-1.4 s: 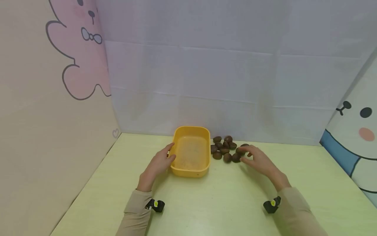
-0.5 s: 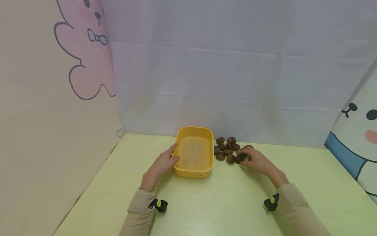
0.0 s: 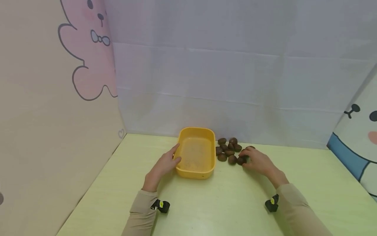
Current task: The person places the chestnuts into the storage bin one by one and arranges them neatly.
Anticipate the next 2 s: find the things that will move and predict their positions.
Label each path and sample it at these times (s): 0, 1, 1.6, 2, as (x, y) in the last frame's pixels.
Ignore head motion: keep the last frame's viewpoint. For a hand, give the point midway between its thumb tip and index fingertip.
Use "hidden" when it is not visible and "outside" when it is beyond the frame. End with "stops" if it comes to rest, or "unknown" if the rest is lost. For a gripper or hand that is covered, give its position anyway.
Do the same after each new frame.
brown chestnut: (241, 160) (233, 147) (220, 139) (209, 136)
right hand: (240, 162) (232, 148) (219, 141) (208, 137)

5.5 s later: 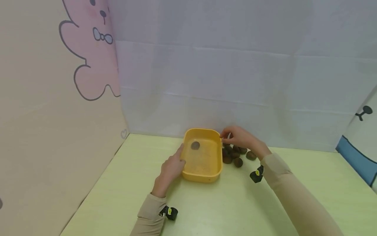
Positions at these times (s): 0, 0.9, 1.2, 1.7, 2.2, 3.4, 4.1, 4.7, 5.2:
brown chestnut: (238, 162) (238, 162) (238, 162) (239, 163) (240, 162) (223, 144) (205, 140) (196, 143) (195, 147)
right hand: (221, 140) (234, 156) (237, 159) (238, 163) (239, 163) (220, 146) (203, 142) (194, 144) (193, 150)

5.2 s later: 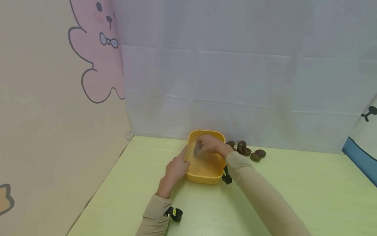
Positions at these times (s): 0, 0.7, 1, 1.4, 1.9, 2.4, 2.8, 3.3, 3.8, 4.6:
brown chestnut: (231, 161) (231, 161) (231, 161) (231, 161) (231, 161) (231, 161) (231, 161) (231, 161) (231, 161) (224, 149)
right hand: (197, 151) (204, 148) (209, 147) (217, 145) (226, 147) (229, 153) (230, 158) (230, 161) (231, 161) (223, 151)

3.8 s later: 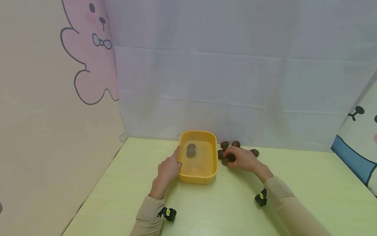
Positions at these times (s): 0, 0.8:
brown chestnut: (226, 161) (218, 150)
right hand: (225, 161) (218, 151)

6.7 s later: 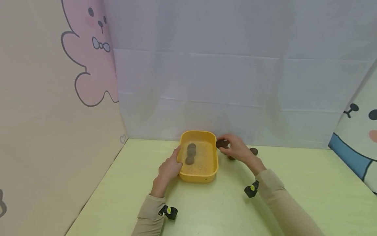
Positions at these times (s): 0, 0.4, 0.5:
brown chestnut: (221, 144) (214, 143) (211, 143)
right hand: (218, 145) (211, 145) (208, 145)

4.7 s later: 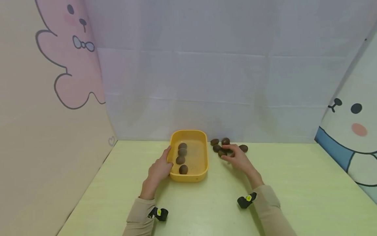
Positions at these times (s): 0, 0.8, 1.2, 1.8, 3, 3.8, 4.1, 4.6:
brown chestnut: (222, 153) (224, 154) (226, 149) (225, 146) (223, 144) (223, 144) (220, 144) (205, 138)
right hand: (222, 152) (223, 155) (225, 150) (224, 147) (222, 145) (222, 145) (219, 145) (205, 139)

